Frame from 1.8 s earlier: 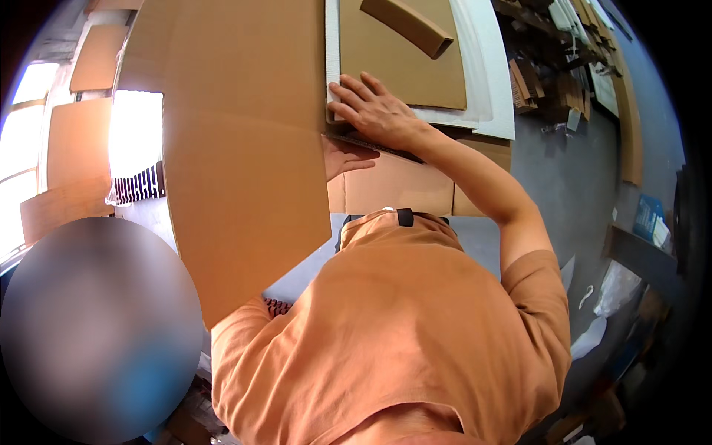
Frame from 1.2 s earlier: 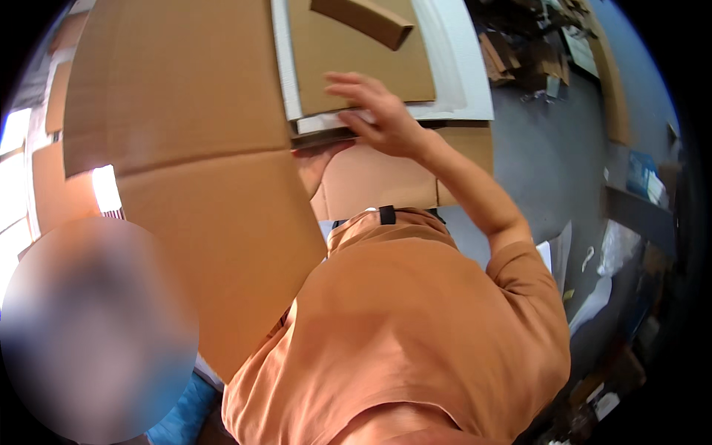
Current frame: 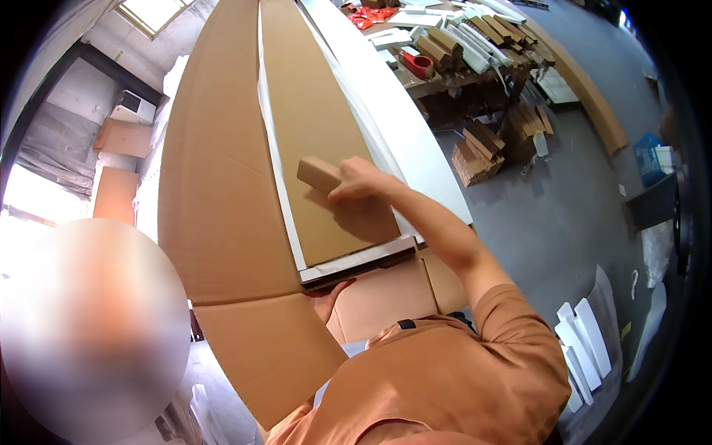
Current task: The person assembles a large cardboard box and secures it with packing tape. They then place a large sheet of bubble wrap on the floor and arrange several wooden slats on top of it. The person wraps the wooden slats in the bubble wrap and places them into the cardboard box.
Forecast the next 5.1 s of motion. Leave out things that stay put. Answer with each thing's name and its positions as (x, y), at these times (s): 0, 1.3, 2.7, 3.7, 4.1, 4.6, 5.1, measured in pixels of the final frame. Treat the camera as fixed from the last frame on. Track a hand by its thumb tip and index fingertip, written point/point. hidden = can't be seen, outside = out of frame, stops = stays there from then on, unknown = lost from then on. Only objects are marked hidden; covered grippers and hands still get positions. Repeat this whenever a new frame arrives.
large long cardboard box: (306, 178) hidden hidden (321, 186) (320, 166) (318, 166) (332, 176)
brown cardboard corner protector: (325, 178) (424, 241) (420, 236) (414, 246) (413, 251) (410, 245) (419, 244)
long white foam strip: (384, 111) (386, 159) (389, 165) (386, 166) (373, 129) (363, 104) (372, 127)
right hand: (335, 197)/(346, 175) (431, 253)/(417, 232) (420, 245)/(417, 225) (418, 259)/(407, 211) (404, 265)/(407, 209) (405, 261)/(405, 206) (411, 260)/(407, 206)

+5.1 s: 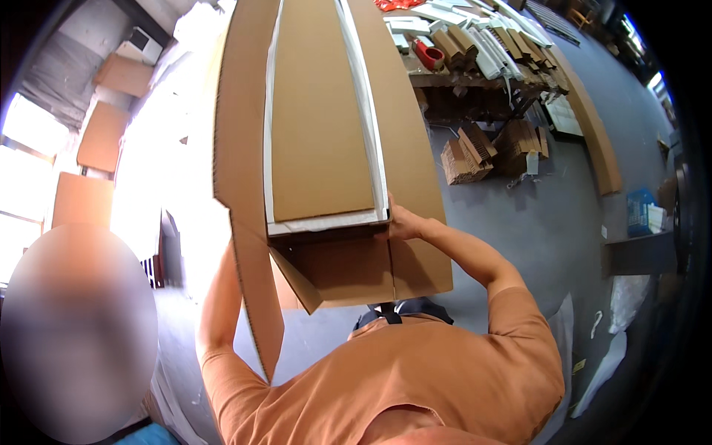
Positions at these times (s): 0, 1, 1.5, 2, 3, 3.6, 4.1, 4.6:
large long cardboard box: (317, 139) (338, 154) (345, 149) (330, 117) (332, 114) (331, 70) (326, 50) (322, 44)
long white foam strip: (366, 100) (381, 85) (375, 59) (370, 38) hidden (365, 65) (356, 48) (354, 52)
left hand: (245, 190)/(254, 185) (392, 201)/(335, 174) (386, 203)/(365, 172) (379, 216)/(366, 184) (388, 213)/(378, 186) (358, 105)/(332, 78) (362, 121)/(331, 90) (363, 122)/(333, 93)
right hand: (378, 237)/(385, 183) (369, 243)/(368, 207) (387, 232)/(376, 194) (359, 90)/(348, 90) (368, 71)/(358, 81) (356, 85)/(357, 87) (351, 25)/(342, 38) (350, 22)/(342, 35)

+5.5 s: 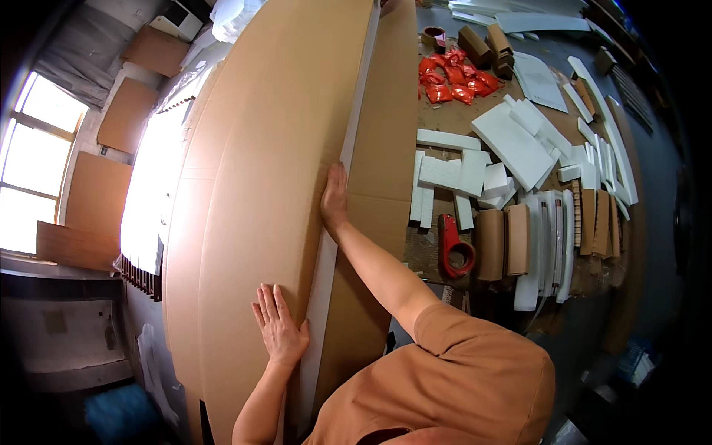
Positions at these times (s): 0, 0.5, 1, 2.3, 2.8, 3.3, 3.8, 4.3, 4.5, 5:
large long cardboard box: (284, 195) (284, 187) (290, 171) (284, 247) (282, 260) (283, 248) (283, 224) (281, 249) (281, 240) (276, 233)
long white foam strip: (336, 206) (346, 184) (346, 184) (325, 255) (327, 261) (327, 261) (327, 261) (327, 261) hidden hidden
left hand: (305, 323)/(274, 288) (305, 324)/(275, 290) (305, 328)/(275, 293) (302, 321)/(309, 293) (300, 314)/(310, 289) unknown
right hand: (329, 170)/(337, 164) (316, 107)/(355, 83) (321, 86)/(363, 64) (332, 214)/(340, 197) (386, 246)/(410, 227) (385, 249)/(410, 229) (371, 247)/(396, 226) (328, 246)/(364, 219) (300, 244)/(337, 214) (300, 196)/(332, 162)

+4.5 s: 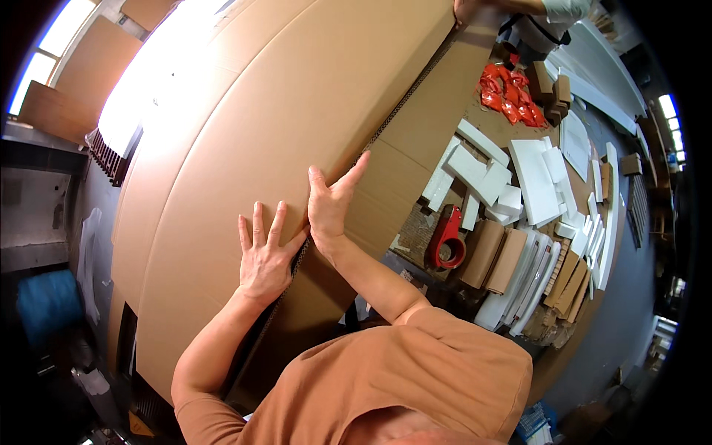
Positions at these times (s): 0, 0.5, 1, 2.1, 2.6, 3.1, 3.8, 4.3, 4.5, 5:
large long cardboard box: (295, 156) (294, 147) (305, 127) (308, 117) (332, 109) (315, 124) (308, 115) (306, 120) (314, 117) (301, 111)
red tape dispenser: (446, 239) (446, 239) (446, 239) (446, 239) (447, 232) (448, 226) (419, 23) (439, 129) (424, 137) (521, 203)
left hand: (284, 256)/(307, 229) (288, 252)/(280, 207) (287, 257)/(281, 209) (360, 126)/(362, 90) (371, 100)/(380, 70) (383, 81)/(389, 58) (388, 95)/(388, 74) (389, 94)/(402, 72) (390, 99)/(406, 80) (427, 94)/(434, 66)
right hand: (315, 168)/(365, 155) (338, 119)/(382, 103) (388, 60)/(412, 56) (369, 33)/(401, 7) (389, 46)/(422, 30) (429, 237)/(463, 216) (401, 25)/(396, 13) (425, 133)/(426, 124) (412, 147)/(414, 137) (511, 209)/(514, 181)

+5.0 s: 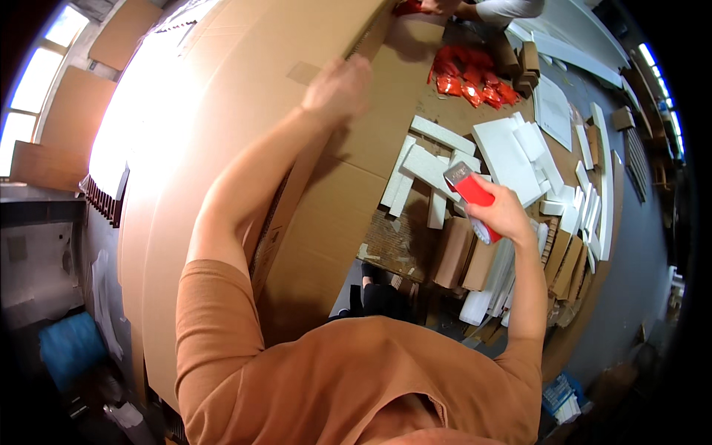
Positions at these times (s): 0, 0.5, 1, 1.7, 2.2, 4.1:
large long cardboard box: (245, 150) (245, 150) (220, 251) (217, 240) (251, 185) (251, 185)
red tape dispenser: (476, 202) (264, 289) (170, 327) (281, 339) (313, 373) outside
left hand: (366, 101)/(367, 69) (255, 291)/(230, 250) (251, 281)/(240, 276) (260, 267)/(274, 239) (225, 282)/(197, 251) (206, 365)/(186, 343)
right hand: (469, 209)/(473, 175) (314, 253)/(322, 203) (188, 269)/(192, 223) (300, 302)/(307, 286) (356, 312)/(355, 274) (231, 398)/(222, 391)

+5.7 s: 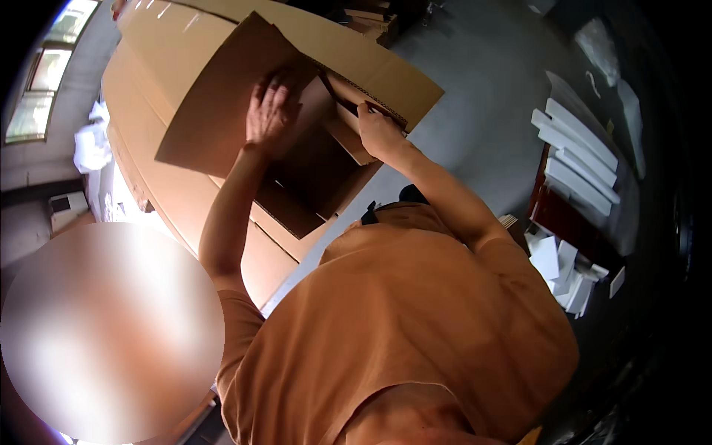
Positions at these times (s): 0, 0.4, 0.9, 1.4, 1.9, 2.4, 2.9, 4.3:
large long cardboard box: (239, 117) (228, 98) (235, 91) (242, 88) stops
brown cardboard corner protector: (349, 130) (335, 128) (347, 123) (338, 113) (321, 90) (315, 80) (315, 87) hidden
left hand: (301, 109)/(301, 86) (327, 125)/(324, 121) (308, 88)/(319, 77) (305, 72)/(306, 62) (305, 73)/(303, 63) (305, 75)/(303, 64) (307, 76)/(308, 65) (318, 78)/(316, 69)
right hand: (367, 126)/(369, 114) (337, 141)/(347, 112) (344, 134)/(347, 129) (324, 126)/(341, 105) (313, 101)/(332, 86) (313, 73)/(341, 66) (329, 96)/(328, 97) (314, 115)/(303, 92)

